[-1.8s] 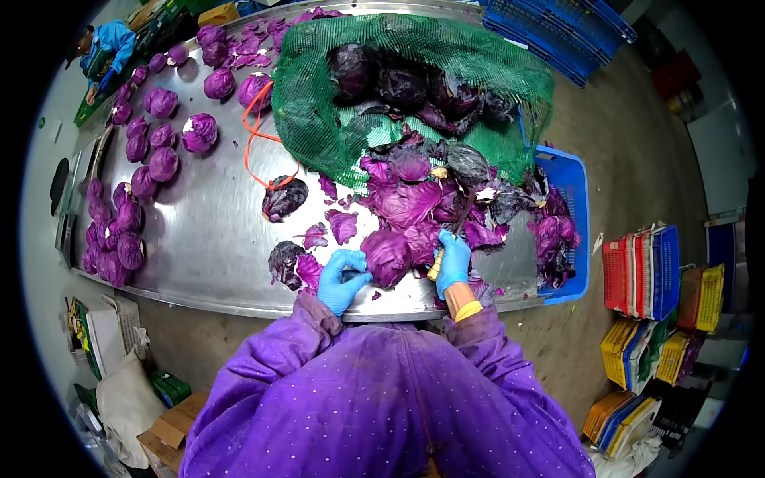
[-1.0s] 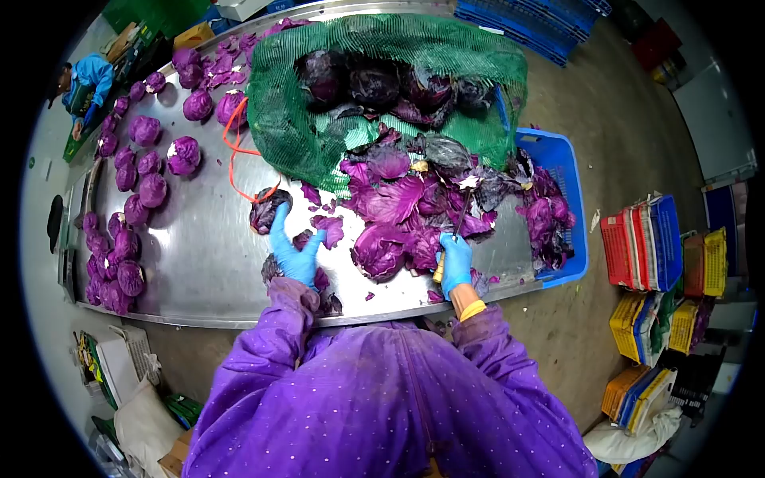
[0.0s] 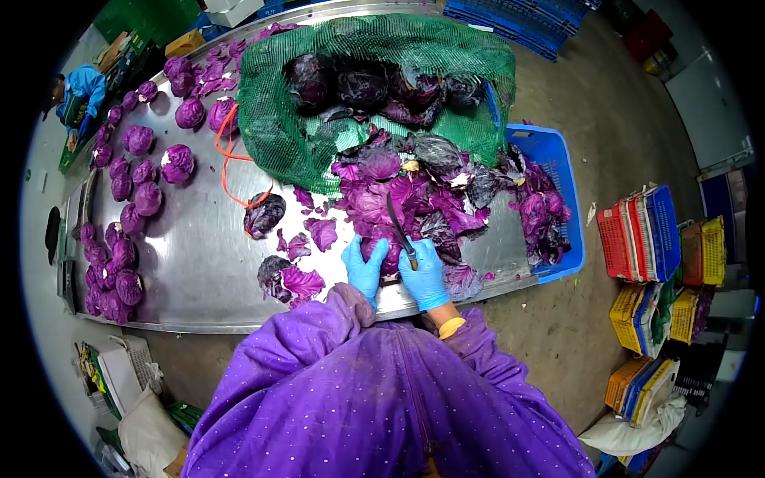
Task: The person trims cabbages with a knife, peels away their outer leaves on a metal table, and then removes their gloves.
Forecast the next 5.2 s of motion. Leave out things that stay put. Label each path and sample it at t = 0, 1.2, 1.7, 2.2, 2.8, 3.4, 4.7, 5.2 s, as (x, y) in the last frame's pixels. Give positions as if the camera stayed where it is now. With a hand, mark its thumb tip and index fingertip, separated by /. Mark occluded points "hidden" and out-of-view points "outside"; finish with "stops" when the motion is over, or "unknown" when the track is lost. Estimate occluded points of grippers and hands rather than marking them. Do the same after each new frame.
purple cabbage: (382, 253) (393, 258) (385, 267) (371, 270) (373, 268) (382, 268) (361, 263) (352, 260)
curved knife with wooden handle: (400, 232) (438, 208) (409, 238) (436, 233) (432, 240) (399, 230) (380, 231) (422, 215)
left hand: (385, 245)/(362, 236) (399, 279)/(386, 231) (395, 279)/(383, 239) (376, 277)/(357, 242) (382, 277)/(353, 235) (390, 282)/(369, 239) (346, 261)/(351, 244) (363, 289)/(322, 227)
right hand: (402, 253)/(410, 244) (428, 218)/(436, 223) (397, 249)/(402, 242) (420, 239)/(436, 221) (422, 252)/(434, 249) (409, 252)/(417, 249) (378, 265)/(391, 222) (413, 228)/(415, 214)

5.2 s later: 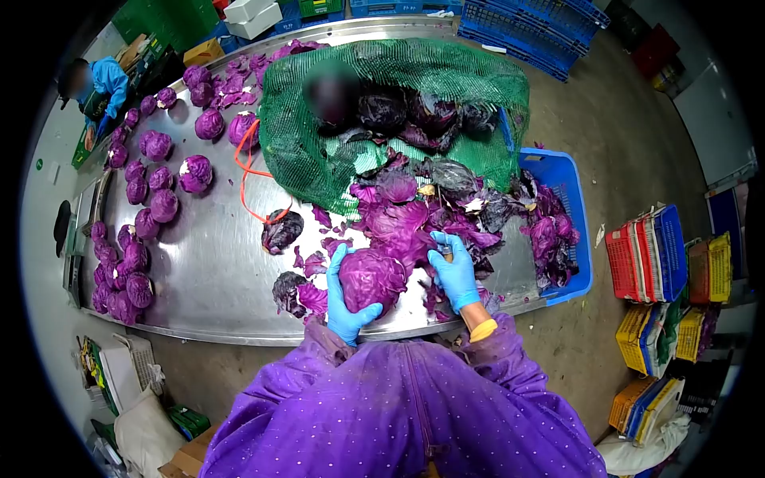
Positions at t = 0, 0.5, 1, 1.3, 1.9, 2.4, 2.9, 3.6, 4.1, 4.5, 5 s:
purple cabbage: (371, 281) (367, 288) (362, 294) (353, 280) (367, 295) (357, 287) (358, 299) (334, 279) (350, 270) (355, 276) (328, 262)
curved knife with wooden handle: (438, 239) (413, 264) (409, 257) (413, 239) (406, 258) (421, 257) (398, 244) (396, 234) (378, 231) (400, 250) (405, 267)
left hand: (382, 309)/(343, 248) (379, 323)/(343, 251) (369, 329)/(335, 255) (364, 317)/(322, 240) (368, 338)/(343, 248) (349, 330)/(315, 234) (350, 345)/(328, 246) (290, 290)/(323, 242) (323, 285)/(332, 244) (326, 276)/(338, 261) (301, 256)/(321, 243)
right hand: (429, 251)/(431, 238) (401, 277)/(395, 262) (398, 270)/(400, 270) (405, 262)/(392, 240) (400, 279)/(390, 264) (411, 264)/(409, 247) (390, 281)/(385, 264) (381, 287)/(379, 233) (375, 274)/(384, 237) (376, 282)/(379, 246) (389, 272)/(387, 259)

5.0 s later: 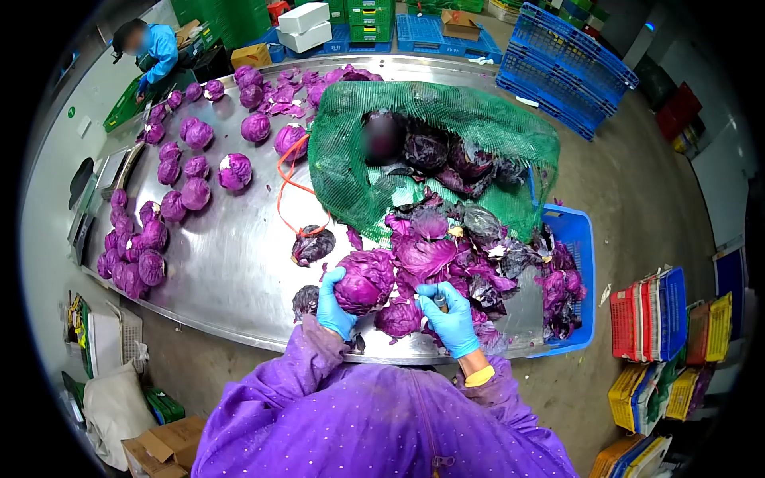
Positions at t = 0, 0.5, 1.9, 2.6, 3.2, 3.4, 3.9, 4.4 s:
purple cabbage: (363, 281) (342, 284) (271, 265) (194, 245) (173, 238) (171, 233) (192, 250) (200, 245)
curved knife with wooden handle: (435, 296) (369, 264) (338, 253) (295, 250) (289, 236) (305, 233) (277, 236) (296, 217)
left hand: (342, 270)/(359, 262) (354, 283)/(338, 259) (305, 286)/(274, 252) (238, 271)/(232, 246) (244, 276)/(202, 245) (232, 275)/(206, 240) (213, 275)/(249, 248) (218, 272)/(250, 242)
right hand: (420, 298)/(420, 286) (381, 291)/(379, 272) (320, 269)/(324, 236) (266, 259)/(279, 244) (265, 256)/(267, 247) (277, 256)/(279, 244) (241, 247)/(248, 228) (270, 239)/(271, 231)

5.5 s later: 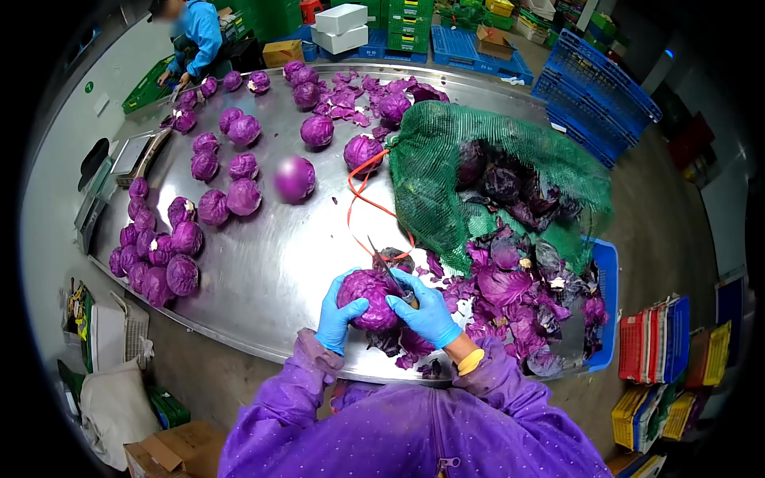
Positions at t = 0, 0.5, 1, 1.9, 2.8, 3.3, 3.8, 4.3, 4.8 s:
purple cabbage: (369, 300) (356, 316) (250, 280) (280, 341) hidden hidden hidden hidden hidden
curved knife with wooden handle: (392, 274) (403, 288) (403, 312) (359, 289) (359, 289) (359, 289) hidden hidden hidden
blue rubber glove: hidden hidden hidden hidden (621, 429) (664, 364) (655, 333) (667, 294) (653, 208)
left hand: (367, 302)/(355, 271) (355, 319)/(344, 293) (280, 282)/(248, 268) (467, 334)/(455, 309) (624, 449)/(635, 432) (663, 375)/(664, 370) (653, 329)/(650, 330) (667, 291)/(666, 291) (652, 204)/(652, 205)
right hand: (389, 301)/(396, 270) (401, 299)/(405, 284) (390, 319)/(395, 316) (506, 326)/(483, 318) (637, 421)/(630, 412) (663, 355)/(657, 351) (641, 332)/(639, 334) (677, 295)/(673, 290) (688, 215)/(682, 214)

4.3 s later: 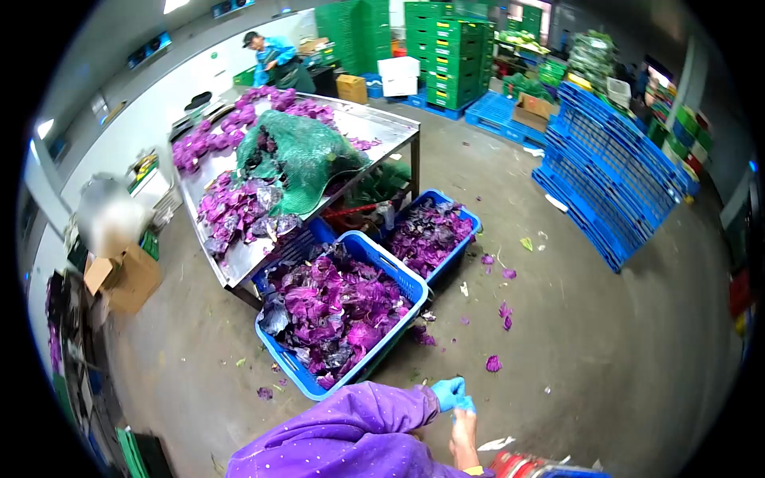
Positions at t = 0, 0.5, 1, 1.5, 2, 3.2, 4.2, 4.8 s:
blue rubber glove: (463, 403) (499, 245) (552, 179) (522, 129) (476, 94) (384, 62) (379, 48) (390, 51)
blue rubber glove: hidden hidden hidden hidden hidden hidden (368, 47) (385, 52)
left hand: (463, 398)/(459, 395) (500, 239)/(498, 240) (540, 171)/(540, 169) (522, 122)/(520, 123) (470, 92)/(467, 92) (382, 63)/(380, 62) (366, 47)/(365, 49) (386, 54)/(385, 56)
right hand: (451, 405)/(455, 394) (552, 258)/(546, 257) (565, 177)/(554, 179) (526, 134)/(522, 133) (475, 96)/(475, 94) (383, 60)/(384, 61) (377, 47)/(375, 45) (389, 49)/(389, 50)

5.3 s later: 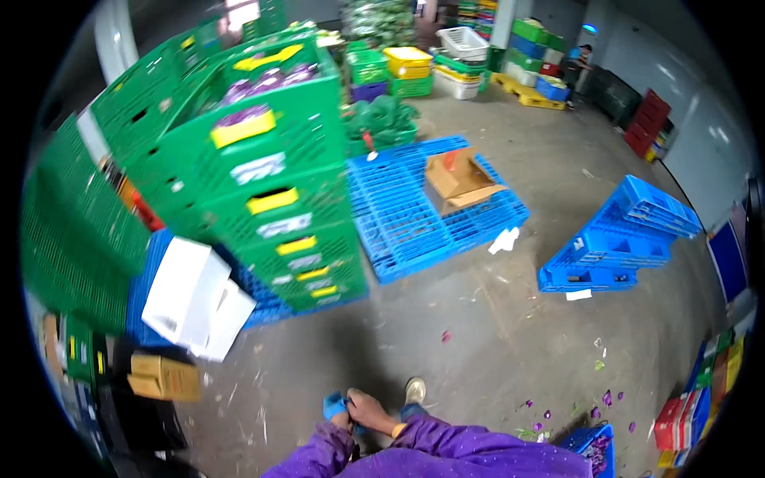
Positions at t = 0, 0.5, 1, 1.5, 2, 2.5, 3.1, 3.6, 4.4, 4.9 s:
blue rubber glove: (335, 406) (426, 333) (334, 370) (269, 434) (378, 427) (384, 426) (391, 426) (376, 428) (368, 435) (404, 362)
left hand: (342, 396)/(343, 391) (445, 324)/(447, 326) (333, 390)/(326, 382) (277, 464)/(272, 450) (378, 462)/(378, 455) (369, 445)/(375, 444) (370, 446)/(376, 444) (364, 446)/(372, 442) (359, 448)/(364, 445) (392, 379)/(393, 378)
right hand: (348, 400)/(351, 396) (436, 328)/(437, 329) (342, 343)/(343, 345) (261, 403)/(261, 405) (369, 414)/(366, 415) (375, 430)/(380, 427) (398, 425)/(399, 421) (377, 438)/(380, 432) (372, 442)/(379, 436) (406, 365)/(407, 369)

